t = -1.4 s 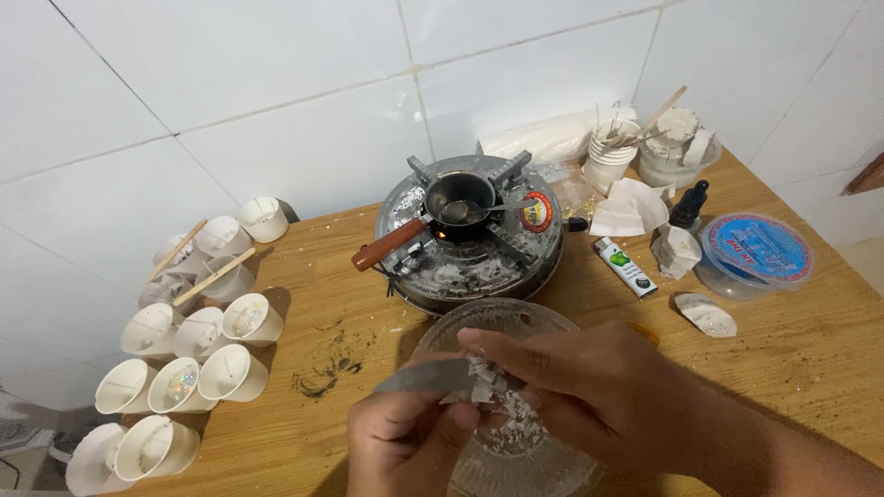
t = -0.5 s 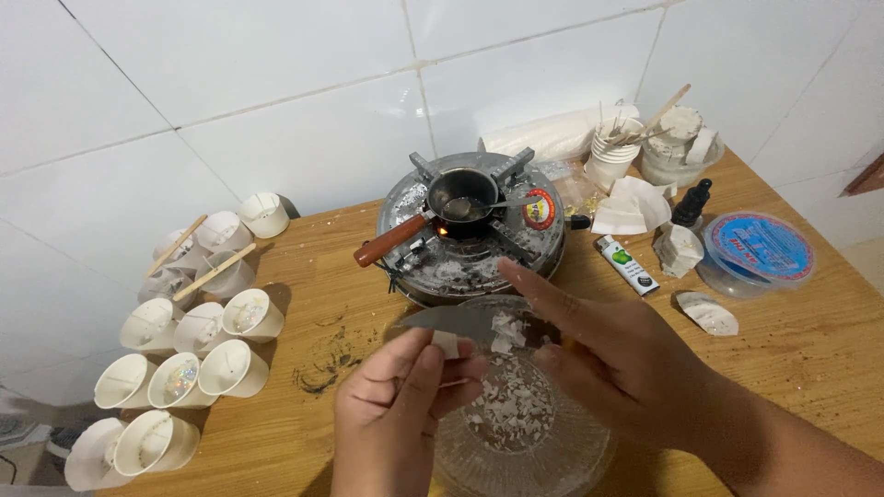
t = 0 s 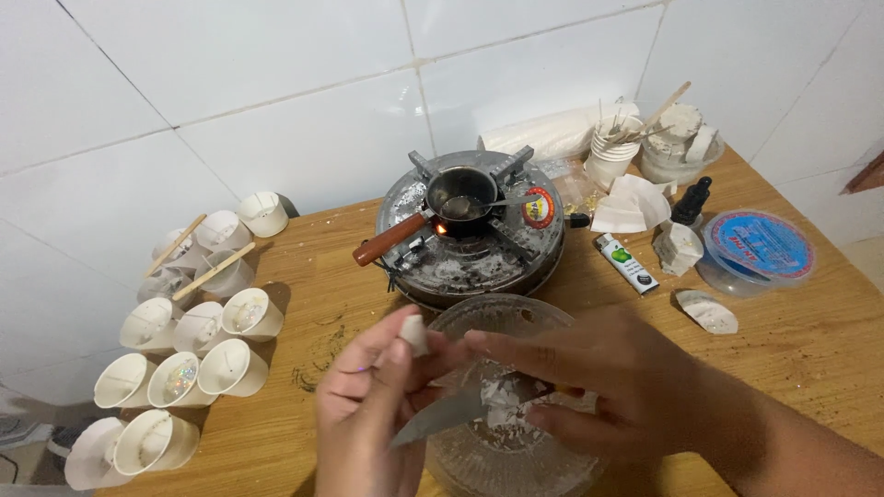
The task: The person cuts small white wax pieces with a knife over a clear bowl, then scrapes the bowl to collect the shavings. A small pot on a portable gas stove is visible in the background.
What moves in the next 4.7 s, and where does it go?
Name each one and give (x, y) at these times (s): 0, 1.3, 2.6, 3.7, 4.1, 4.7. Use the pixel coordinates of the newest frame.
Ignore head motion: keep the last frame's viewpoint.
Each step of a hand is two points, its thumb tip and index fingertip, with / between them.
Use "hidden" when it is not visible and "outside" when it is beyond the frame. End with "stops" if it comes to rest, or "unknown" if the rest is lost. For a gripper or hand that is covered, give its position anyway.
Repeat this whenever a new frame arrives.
knife with orange handle: (511, 391) (527, 387) (555, 397) (626, 385) (648, 376) (627, 346)
small white wax piece: (414, 334) hidden hidden hidden hidden (458, 428)
left hand: (399, 345)/(414, 314) (511, 456)/(522, 474) (509, 450)/(499, 477) (507, 456)/(489, 468) (491, 454)/(489, 460) (452, 417)/(460, 431)
right hand: (529, 413)/(475, 342) (562, 412)/(561, 363) (602, 422)/(633, 396) (653, 397)/(717, 370) (666, 390)/(726, 353) (661, 365)/(649, 313)

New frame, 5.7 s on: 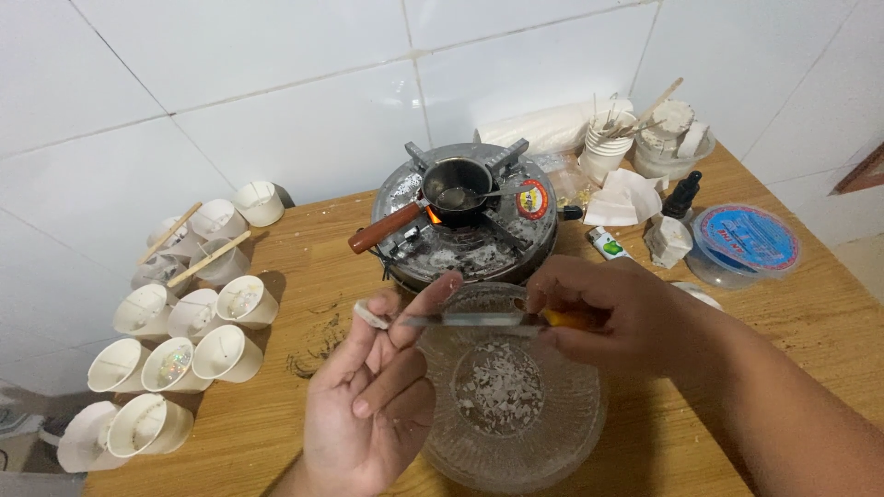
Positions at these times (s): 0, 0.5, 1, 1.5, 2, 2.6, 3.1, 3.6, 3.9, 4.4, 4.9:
knife with orange handle: (514, 320) (539, 298) (545, 289) (540, 296) (532, 324) (551, 284) (540, 328) (548, 328) (534, 362) (549, 313) (548, 312)
small white wax piece: (370, 316) (366, 321) (363, 328) (376, 341) (449, 418) hidden hidden hidden hidden hidden hidden
left hand: (363, 305)/(375, 319) (357, 311)/(375, 321) (348, 315)/(374, 329) (363, 324)/(389, 348) (430, 390)/(460, 409) (499, 420)/(483, 447) (499, 399)/(487, 405) (495, 385)/(487, 400) (510, 408)/(499, 428) (522, 418)/(512, 416) (467, 365)/(477, 405)
right hand: (551, 337)/(539, 320) (561, 317)/(550, 302) (570, 305)/(564, 288) (559, 316)/(558, 301) (561, 339)/(556, 317) (578, 305)/(575, 288) (569, 343)/(561, 325) (574, 342)/(570, 324) (570, 372)/(562, 350) (581, 334)/(572, 309) (572, 332)/(567, 319)

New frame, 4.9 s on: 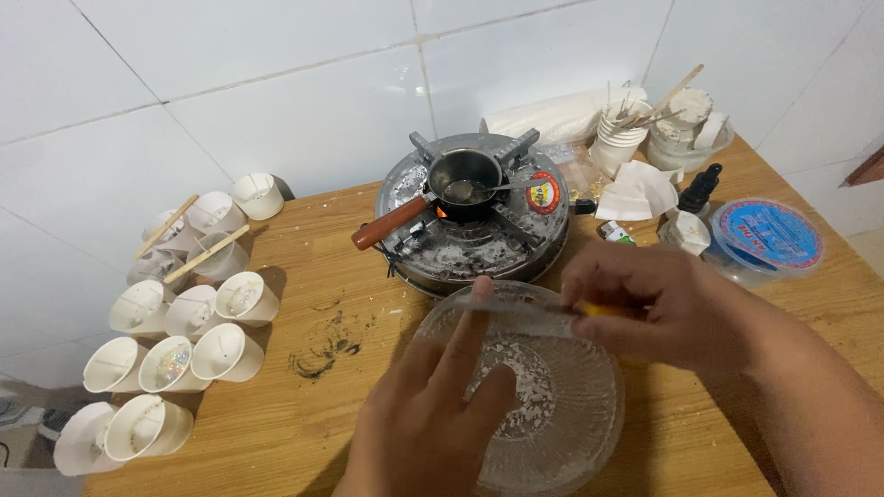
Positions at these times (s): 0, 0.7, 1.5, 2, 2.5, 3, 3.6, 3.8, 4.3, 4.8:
knife with orange handle: (552, 306) (566, 280) (574, 339) (600, 349) (637, 344) (634, 297) (554, 310) (556, 296) (573, 289) (573, 301)
small white wax piece: hidden hidden hidden hidden hidden (459, 383) (365, 321) (374, 329) (389, 341) (374, 326)
left hand: (470, 362)/(480, 402) (504, 365)/(477, 399) (555, 418)/(508, 441) (539, 410)/(504, 438) (531, 414)/(503, 434) (456, 370)/(464, 384) (359, 308)/(372, 320) (362, 310)/(385, 330) (368, 318)/(398, 344) (359, 308)/(387, 329)
right hand: (576, 327)/(572, 313) (584, 304)/(586, 284) (604, 352)/(590, 315) (625, 347)/(620, 328) (667, 354)/(661, 326) (656, 317)/(663, 280) (579, 327)/(576, 303) (583, 314)/(582, 292) (591, 309)/(598, 289) (600, 316)/(601, 300)

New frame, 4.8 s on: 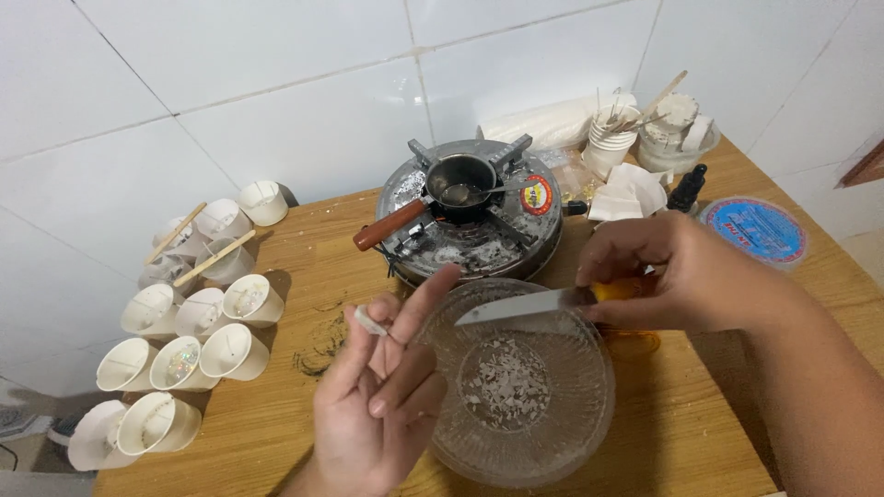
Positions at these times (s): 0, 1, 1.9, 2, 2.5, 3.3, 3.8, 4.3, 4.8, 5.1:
knife with orange handle: (562, 300) (672, 317) (516, 284) (515, 292) (485, 362) (486, 361) (494, 362) (499, 343) (496, 361) (495, 346)
small white wax piece: (370, 322) (468, 358) (434, 315) (436, 312) (454, 322) (466, 329) (477, 329) stops
left hand: (356, 305)/(382, 324) (473, 365)/(473, 367) (424, 325)/(434, 304) (425, 328)/(436, 288) (438, 332)/(457, 309) (456, 345)/(467, 308) (464, 346)/(475, 314) (468, 355)/(486, 324) (466, 347)/(479, 319) (463, 354)/(474, 326)
right hand: (588, 313)/(589, 298) (707, 316)/(691, 326) (543, 316)/(534, 293) (532, 322)/(525, 306) (510, 377)/(475, 307) (510, 377)/(471, 294) (517, 373)/(477, 299) (528, 359)/(487, 308) (519, 374)/(478, 302) (524, 360)/(479, 309)

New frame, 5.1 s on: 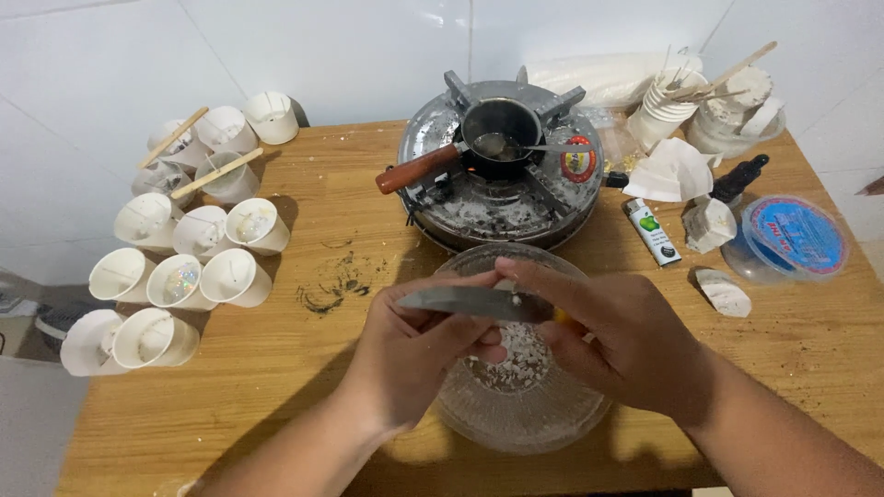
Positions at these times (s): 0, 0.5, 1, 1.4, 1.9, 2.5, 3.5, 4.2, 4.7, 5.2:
knife with orange handle: (519, 306) (516, 331) (514, 304) (517, 317) (516, 311) (515, 332) (511, 319) (514, 327) (516, 314) (517, 322)
right hand: (546, 325)/(510, 268) (540, 350)/(510, 271) (547, 327)/(506, 273) (551, 338)/(510, 270) (549, 331)/(510, 268) (543, 349)/(511, 266) (543, 337)/(510, 267) (538, 345)/(507, 263) (546, 333)/(509, 268) (545, 342)/(511, 268)

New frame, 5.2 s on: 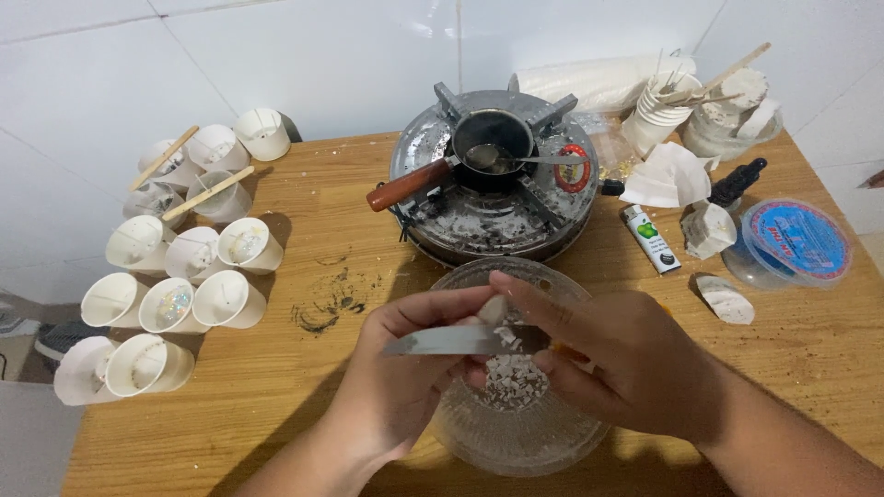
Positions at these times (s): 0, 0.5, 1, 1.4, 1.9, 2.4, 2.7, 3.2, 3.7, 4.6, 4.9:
knife with orange handle: (511, 340) (512, 316) (512, 319) (517, 338) (518, 346) (518, 321) (519, 340) (520, 336) (520, 330) (518, 334) (519, 320)
left hand: (481, 323)/(498, 298) (481, 332)/(496, 314) (483, 329)/(503, 310) (488, 329)/(504, 304) (483, 326)/(500, 298) (489, 333)/(506, 310) (497, 347)/(508, 306) (499, 339)/(510, 310) (489, 335)/(504, 311) (491, 335)/(503, 311) (491, 337)/(509, 320)
right hand: (540, 359)/(503, 285) (550, 337)/(502, 288) (555, 339)/(504, 289) (552, 351)/(504, 288) (545, 362)/(503, 284) (559, 342)/(505, 289) (553, 354)/(506, 291) (552, 355)/(508, 291) (555, 349)/(507, 293) stops

